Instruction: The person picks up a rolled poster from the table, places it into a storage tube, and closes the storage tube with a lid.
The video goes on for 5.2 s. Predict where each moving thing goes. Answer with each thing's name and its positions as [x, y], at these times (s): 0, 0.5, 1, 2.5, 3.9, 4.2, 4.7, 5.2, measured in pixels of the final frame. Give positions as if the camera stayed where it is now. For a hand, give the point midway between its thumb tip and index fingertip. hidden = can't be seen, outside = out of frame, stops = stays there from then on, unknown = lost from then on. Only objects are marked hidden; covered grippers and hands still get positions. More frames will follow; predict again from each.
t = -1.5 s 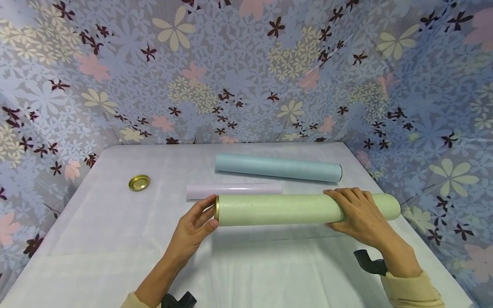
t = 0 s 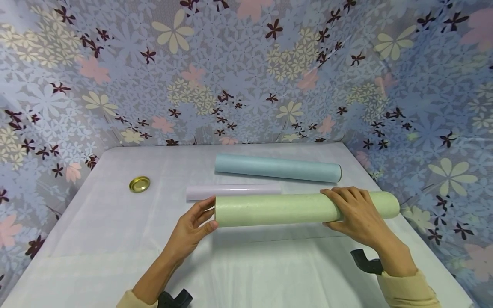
light green storage tube: [307, 208] [308, 210] [308, 210] [285, 223] [268, 242] [268, 244] stops
left hand: [224, 209] [223, 212] [219, 214] [227, 226] [216, 244] stops
right hand: [329, 207] [329, 209] [329, 209] [305, 220] [290, 240] [289, 243] stops

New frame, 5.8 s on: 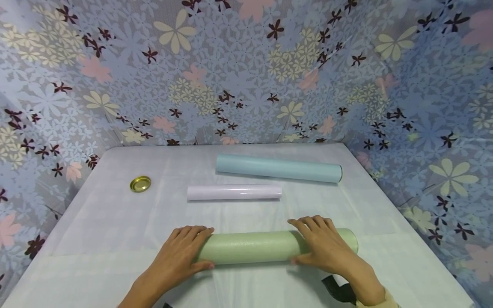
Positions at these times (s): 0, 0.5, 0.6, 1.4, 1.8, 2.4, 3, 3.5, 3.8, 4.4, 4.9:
rolled white poster: [234, 192] [234, 192] [234, 192] [234, 192] [234, 192] [234, 192] [235, 192] [235, 192] [236, 192] [232, 189] [227, 183]
left hand: [220, 246] [218, 229] [216, 223] [214, 188] [217, 184] [223, 189] [225, 191] [225, 193] [223, 193] [222, 189] [216, 184]
right hand: [295, 240] [313, 215] [316, 209] [313, 167] [306, 162] [306, 165] [302, 168] [298, 169] [298, 170] [300, 171] [307, 168]

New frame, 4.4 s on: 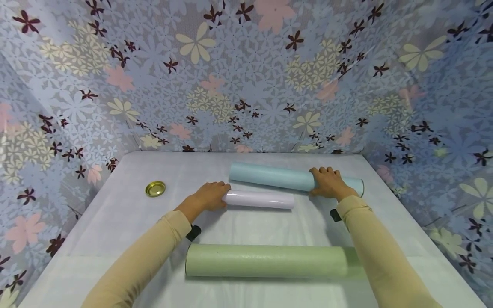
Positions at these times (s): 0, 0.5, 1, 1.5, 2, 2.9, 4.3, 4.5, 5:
light blue storage tube: [296, 179] [303, 179] [317, 179] [331, 179] [340, 185] [352, 194] [357, 209] [354, 209] [347, 208]
rolled white poster: [246, 198] [241, 192] [234, 190] [228, 193] [220, 196] [202, 205] [205, 206] [207, 206] [211, 206]
left hand: [235, 197] [229, 192] [220, 191] [212, 194] [201, 199] [180, 207] [180, 209] [183, 209] [195, 206]
right hand: [315, 181] [323, 180] [336, 180] [351, 181] [361, 187] [378, 197] [382, 209] [380, 209] [372, 206]

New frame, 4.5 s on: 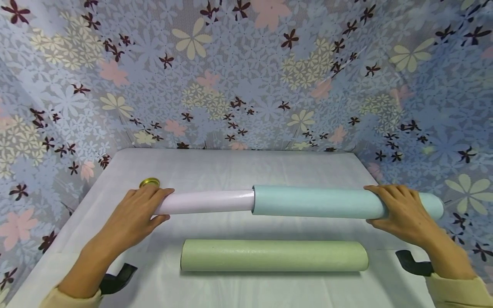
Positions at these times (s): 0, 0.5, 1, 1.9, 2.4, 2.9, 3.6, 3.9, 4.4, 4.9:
light blue storage tube: [347, 203] [339, 202] [328, 201] [310, 200] [309, 200] [311, 200] [317, 202] [319, 204] [320, 204] [314, 203]
left hand: [179, 205] [191, 202] [204, 201] [220, 199] [220, 201] [214, 201] [192, 203] [188, 204] [189, 205] [197, 206]
right hand: [371, 203] [363, 201] [353, 200] [337, 199] [337, 199] [337, 199] [344, 201] [345, 202] [346, 203] [342, 202]

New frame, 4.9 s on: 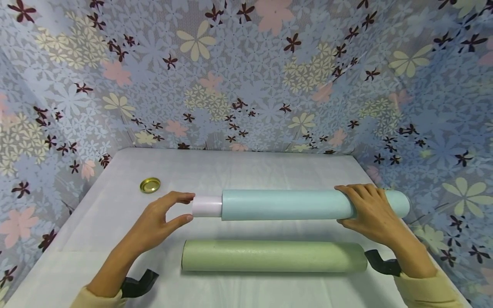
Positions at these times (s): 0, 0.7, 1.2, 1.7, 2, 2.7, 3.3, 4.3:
left hand: [200, 206] [219, 207] [223, 209] [214, 206] [195, 194] [164, 180] [161, 180] [163, 183]

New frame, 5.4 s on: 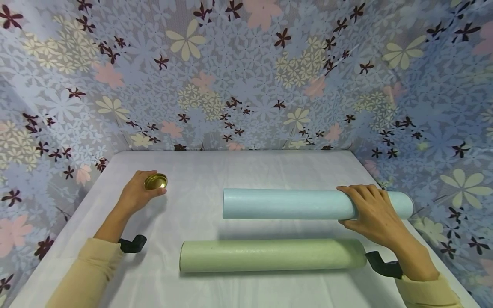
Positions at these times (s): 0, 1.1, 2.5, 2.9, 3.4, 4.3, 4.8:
light blue storage tube: [317, 204] [314, 202] [310, 204] stops
round gold lid: [156, 182] [181, 197] [209, 202] [208, 200] [207, 202] stops
left hand: [168, 180] [196, 193] [220, 201] [219, 201] [218, 201] [222, 206] [218, 202]
right hand: [344, 204] [340, 202] [338, 202] stops

